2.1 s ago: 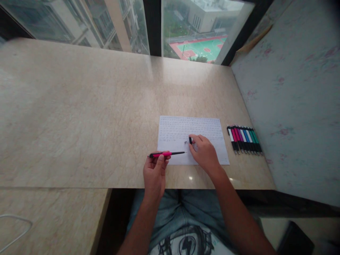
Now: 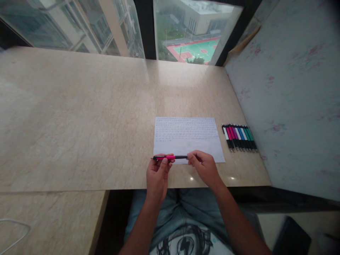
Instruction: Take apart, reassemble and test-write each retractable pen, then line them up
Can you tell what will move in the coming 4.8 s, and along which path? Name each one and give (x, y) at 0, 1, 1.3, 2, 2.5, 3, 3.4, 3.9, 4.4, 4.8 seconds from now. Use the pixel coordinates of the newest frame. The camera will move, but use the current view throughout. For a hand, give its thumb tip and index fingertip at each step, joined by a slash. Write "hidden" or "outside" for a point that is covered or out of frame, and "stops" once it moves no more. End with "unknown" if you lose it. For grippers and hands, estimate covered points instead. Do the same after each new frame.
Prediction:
pink retractable pen: (170, 157) (171, 158) (171, 158) (173, 161) (202, 145) (203, 142) (203, 142) (202, 142) (197, 140) (194, 144)
black pen grip sleeve: (180, 157) (181, 158) (180, 159) (181, 166) (194, 150) (196, 148) (197, 149) (196, 149) (190, 148) (181, 140)
silver pen tip cone: (188, 157) (189, 159) (187, 159) (187, 170) (189, 154) (191, 154) (192, 154) (192, 155) (186, 154) (176, 138)
left hand: (167, 159)/(165, 157) (168, 159)/(166, 158) (168, 158)/(166, 158) (171, 161)/(169, 161) (171, 164)/(173, 158) stops
right hand: (189, 155)/(187, 163) (189, 157)/(190, 167) (188, 158)/(188, 165) (179, 167)/(176, 163) (200, 147)/(210, 132) (201, 144)/(214, 129) (201, 144)/(213, 131) (201, 145)/(214, 130) (193, 142)/(208, 126) (184, 135)/(178, 137)

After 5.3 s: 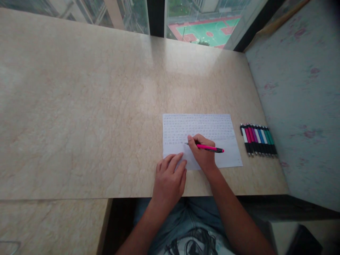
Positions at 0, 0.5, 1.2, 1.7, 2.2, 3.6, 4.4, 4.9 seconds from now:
pink retractable pen: (205, 147) (205, 147) (205, 148) (207, 147) (207, 146) (207, 146) (213, 145) (205, 143)
silver pen tip cone: (186, 143) (187, 142) (187, 144) (188, 144) (189, 143) (189, 142) (191, 141) (200, 160)
right hand: (190, 137)/(193, 148) (190, 137)/(192, 147) (189, 138)/(193, 148) (193, 137)/(195, 148) (193, 136)/(195, 147) (193, 136)/(195, 147) (198, 135)/(197, 144) (199, 140)/(208, 124)

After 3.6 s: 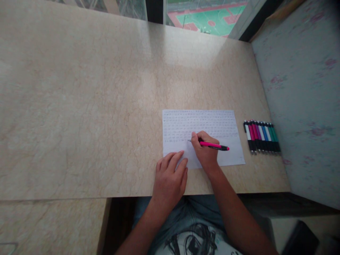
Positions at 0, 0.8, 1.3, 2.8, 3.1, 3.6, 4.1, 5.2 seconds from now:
pink retractable pen: (209, 145) (216, 144) (208, 141) (240, 140) (240, 141) (248, 134) (248, 135) (252, 136)
black pen grip sleeve: hidden hidden (205, 154) hidden hidden hidden hidden (254, 145)
silver pen tip cone: (190, 140) (193, 139) (201, 159) hidden hidden hidden hidden hidden
black smartphone: (304, 240) (304, 240) (304, 240) (304, 240) (304, 240) (304, 240) (304, 240) (298, 247)
left hand: (185, 169)/(188, 161) (185, 169)/(188, 161) (185, 169)/(188, 161) (185, 170)/(189, 166) (184, 168)/(189, 164) (183, 169)/(188, 164) (182, 168)/(187, 165) (242, 226)/(253, 228)
right hand: (194, 134)/(196, 145) (200, 132)/(198, 142) (201, 138)/(210, 121) (240, 140)/(236, 136) (240, 144)/(236, 143) (247, 137)/(246, 137) (248, 136)/(245, 137) (286, 235)/(291, 240)

